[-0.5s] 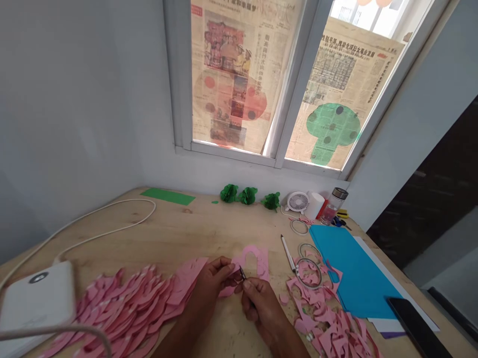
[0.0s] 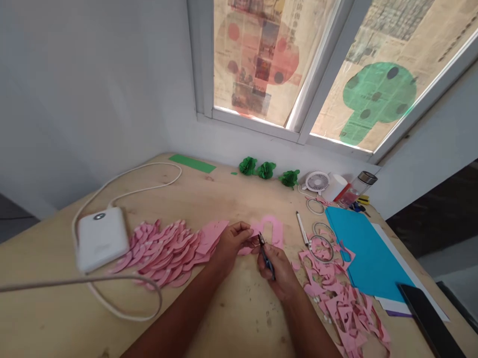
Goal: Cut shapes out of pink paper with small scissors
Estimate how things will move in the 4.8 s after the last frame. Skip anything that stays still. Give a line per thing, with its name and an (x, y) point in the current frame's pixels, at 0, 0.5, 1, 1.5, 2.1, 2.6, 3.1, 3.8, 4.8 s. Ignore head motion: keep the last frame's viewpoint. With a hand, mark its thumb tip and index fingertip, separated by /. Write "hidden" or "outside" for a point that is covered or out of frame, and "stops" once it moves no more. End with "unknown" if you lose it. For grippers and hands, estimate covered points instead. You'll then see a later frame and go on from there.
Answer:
small dark scissors: (265, 254) (265, 253) (264, 251) (264, 250) (263, 250) (263, 250) (263, 249) (260, 243) (259, 242)

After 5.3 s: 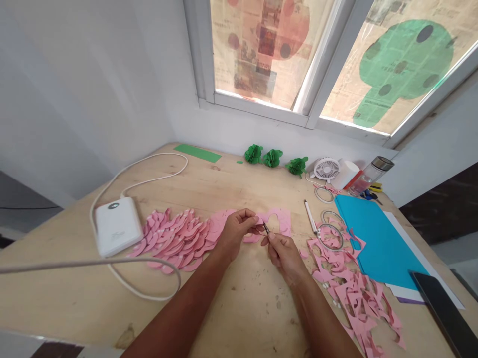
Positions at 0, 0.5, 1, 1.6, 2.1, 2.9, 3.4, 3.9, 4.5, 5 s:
small dark scissors: (267, 231) (283, 226) (291, 226) (288, 225) (276, 232) (271, 237) stops
curvy pink paper cutout: (259, 222) (270, 223) (278, 226) (275, 225) (266, 221) stops
left hand: (262, 219)/(258, 221) (269, 223)/(266, 224) (274, 229)/(273, 230) (273, 231)/(269, 234) (266, 220)/(263, 222) stops
right hand: (270, 234)/(264, 245) (274, 232)/(273, 233) (281, 229)/(283, 235) (278, 231)/(280, 235) (276, 232)/(268, 237) (272, 233)/(263, 240) stops

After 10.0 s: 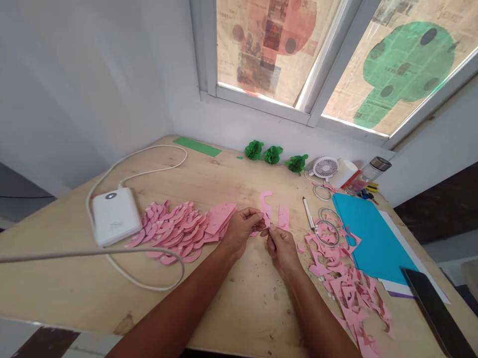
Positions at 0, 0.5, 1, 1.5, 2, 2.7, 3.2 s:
small dark scissors: (270, 233) (271, 233) (270, 234) (269, 235) (269, 233) (273, 219) (294, 217)
curvy pink paper cutout: (265, 218) (266, 217) (266, 218) (264, 218) (264, 218) (263, 217) (256, 219)
right hand: (271, 226)/(264, 235) (271, 225)/(264, 235) (271, 226)/(265, 236) (270, 226)/(263, 237) (270, 227)/(262, 237) (276, 224)/(269, 234) (289, 220)/(284, 224)

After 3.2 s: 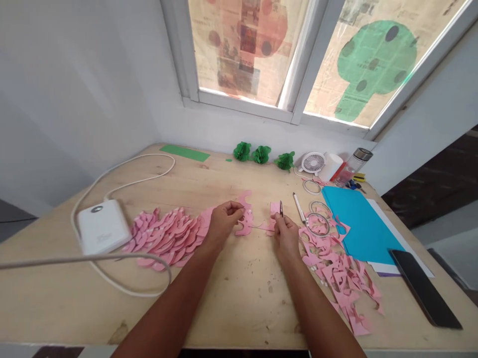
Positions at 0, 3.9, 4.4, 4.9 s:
curvy pink paper cutout: (245, 217) (246, 228) (246, 228) hidden
rectangular pink paper sheet: (276, 210) (275, 219) (273, 220) (273, 222)

